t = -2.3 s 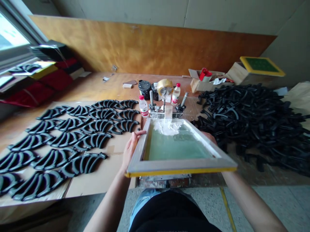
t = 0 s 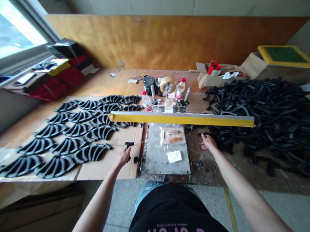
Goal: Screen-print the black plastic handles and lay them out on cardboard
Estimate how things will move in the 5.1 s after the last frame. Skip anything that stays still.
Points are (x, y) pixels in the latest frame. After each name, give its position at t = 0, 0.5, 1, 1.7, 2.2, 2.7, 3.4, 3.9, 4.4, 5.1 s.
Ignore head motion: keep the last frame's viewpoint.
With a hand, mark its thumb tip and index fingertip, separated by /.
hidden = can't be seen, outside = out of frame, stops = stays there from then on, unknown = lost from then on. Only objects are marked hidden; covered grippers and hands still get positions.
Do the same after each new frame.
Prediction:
screen-printing frame with yellow edge: (177, 118) (177, 118) (170, 149) (168, 148) (169, 148) (175, 120) (179, 117) (179, 117) (170, 148) (168, 147)
small ink-covered squeegee: (169, 105) (169, 105) (169, 105) (170, 136) (167, 121) (168, 104) (168, 104) (168, 104) (168, 104) (170, 133)
curved black plastic handle: hidden (172, 136) hidden hidden hidden (170, 136) (149, 144) (123, 154) stops
curved black plastic handle: hidden hidden hidden hidden hidden hidden (209, 130) (169, 136) hidden hidden
right hand: (201, 134)/(201, 136) (177, 138)/(174, 136) (191, 125)/(189, 123) (172, 137)/(171, 139) (167, 126)/(164, 119) (179, 131)/(179, 127) (209, 136)/(207, 134) (178, 137)/(174, 134) (190, 121)/(187, 117) (172, 136)/(171, 138)

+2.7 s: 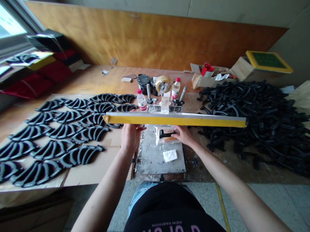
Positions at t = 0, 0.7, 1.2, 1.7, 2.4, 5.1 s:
screen-printing frame with yellow edge: (172, 119) (175, 116) (175, 116) (166, 148) (164, 146) (169, 148)
small ink-covered squeegee: (165, 104) (165, 104) (165, 104) (165, 104) (166, 132) (167, 111)
curved black plastic handle: (167, 135) (143, 145) (120, 154) stops
curved black plastic handle: hidden (204, 129) (165, 135) hidden hidden (113, 158)
right hand: (175, 130)/(175, 126) (203, 134)/(201, 133) (174, 136)/(170, 133) (186, 120)/(183, 116) (168, 135)/(167, 137) (186, 123)/(185, 119)

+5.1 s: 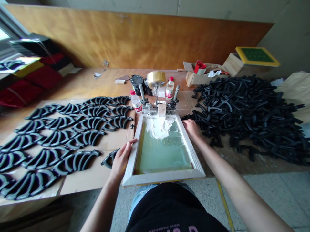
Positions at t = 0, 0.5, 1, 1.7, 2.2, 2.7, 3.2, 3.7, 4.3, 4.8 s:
screen-printing frame with yellow edge: (162, 147) (161, 116) (161, 116) (161, 116) (161, 116) (161, 116) (163, 140) (161, 145) (161, 145) (164, 118)
small ink-covered squeegee: (162, 110) (159, 133) (159, 132) (163, 103) (163, 103) (163, 103) (163, 103) (160, 123) (160, 131) (161, 104)
curved black plastic handle: hidden hidden hidden (160, 133) (102, 174) (103, 166) stops
curved black plastic handle: hidden hidden hidden hidden (209, 147) (162, 134) hidden hidden hidden (163, 134)
left hand: (131, 143)/(135, 140) (140, 149)/(138, 144) (139, 149)/(137, 143) (150, 135)/(154, 136) (106, 169)/(110, 178) (116, 138)/(117, 143) (122, 131)/(134, 131) (140, 147)/(138, 143) (140, 147)/(138, 142) (122, 117)/(129, 113)
right hand: (181, 121)/(180, 118) (163, 133)/(161, 134) (160, 134)/(158, 131) (163, 138)/(163, 136) (212, 144)/(206, 145) (164, 137)/(163, 136) (182, 123)/(181, 124) (162, 126)/(162, 127) (160, 133)/(159, 131) (177, 120)/(176, 118)

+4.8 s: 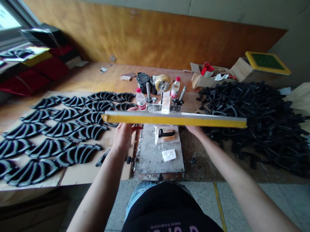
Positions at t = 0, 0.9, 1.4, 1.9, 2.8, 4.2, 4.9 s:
screen-printing frame with yellow edge: (170, 119) (164, 116) (164, 116) (165, 146) (139, 112) stops
small ink-covered squeegee: (166, 103) (166, 103) (166, 103) (166, 103) (163, 138) (167, 101) (167, 101)
curved black plastic handle: (166, 134) hidden hidden (100, 161) stops
curved black plastic handle: hidden (212, 137) (166, 134) hidden hidden (129, 160) (94, 163)
right hand: (181, 122)/(180, 119) (215, 138)/(211, 136) (170, 135)/(167, 133) (181, 129)/(180, 126) (166, 138)/(163, 139) (132, 164)/(131, 159) (121, 156)/(122, 151)

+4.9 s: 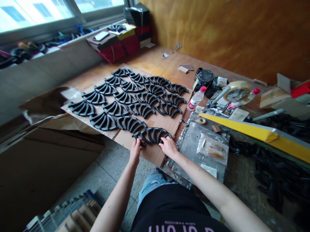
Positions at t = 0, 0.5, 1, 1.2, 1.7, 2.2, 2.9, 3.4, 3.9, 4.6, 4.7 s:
curved black plastic handle: (165, 135) (165, 135) (165, 135) (165, 135) (165, 135) (165, 135) (166, 134) (166, 133) (166, 133) (173, 126) (173, 125)
curved black plastic handle: (159, 135) (159, 135) (159, 135) (159, 135) (159, 135) (159, 135) (160, 133) (161, 133) (161, 132) (169, 125) (168, 124)
curved black plastic handle: (154, 135) (154, 135) (154, 135) (154, 135) (154, 135) (154, 135) (155, 132) (155, 132) (156, 131) (164, 124) (163, 122)
curved black plastic handle: (149, 135) (149, 135) (149, 135) (149, 135) (149, 135) (149, 135) (150, 133) (149, 132) (150, 132) (159, 123) (158, 121)
curved black plastic handle: (144, 137) (144, 137) (144, 137) (144, 137) (144, 137) (144, 137) (143, 136) (143, 135) (144, 134) (153, 124) (152, 121)
curved black plastic handle: (139, 138) (134, 140) (135, 142) (135, 142) (135, 142) (133, 144) stops
left hand: (138, 139)/(142, 140) (135, 142)/(134, 147) (135, 145)/(133, 147) (135, 144)/(133, 146) (132, 142)/(130, 140) (153, 141)/(152, 139) (159, 141)/(157, 136) (159, 142)/(157, 135) (160, 140)/(158, 136) (166, 132)/(166, 131) (164, 129)/(165, 127)
right hand: (160, 144)/(161, 139) (162, 144)/(162, 139) (162, 145)/(161, 139) (162, 145)/(161, 139) (162, 145)/(162, 139) (163, 143)/(163, 137) (164, 141)/(164, 136) (164, 141)/(164, 136) (163, 141)/(164, 136) (168, 134)/(171, 129) (166, 133)/(169, 128)

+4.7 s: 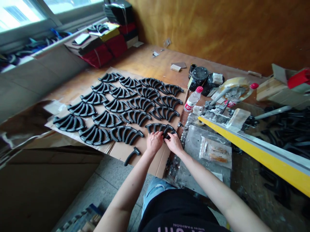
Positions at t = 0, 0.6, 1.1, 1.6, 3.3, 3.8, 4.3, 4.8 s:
screen-printing frame with yellow edge: (254, 143) (254, 143) (254, 143) (254, 143) (226, 176) (280, 179) (247, 186) (213, 168)
small ink-covered squeegee: (238, 120) (238, 120) (238, 120) (238, 120) (238, 120) (238, 120) (238, 120) (229, 138)
curved black plastic handle: (131, 155) (134, 153) (153, 150) (160, 154) stops
left hand: (162, 136)/(163, 134) (133, 153)/(130, 147) (152, 155)/(149, 154) (150, 158)/(146, 155) (196, 163)/(189, 152) (219, 144)/(214, 134) (207, 153)/(201, 148) (191, 157)/(186, 146)
right hand: (165, 139)/(168, 133) (171, 145)/(169, 139) (237, 164)/(232, 160) (278, 185)/(272, 181) (254, 143)/(256, 135) (228, 156)/(225, 158) (266, 149)/(262, 141) (227, 140)/(227, 139)

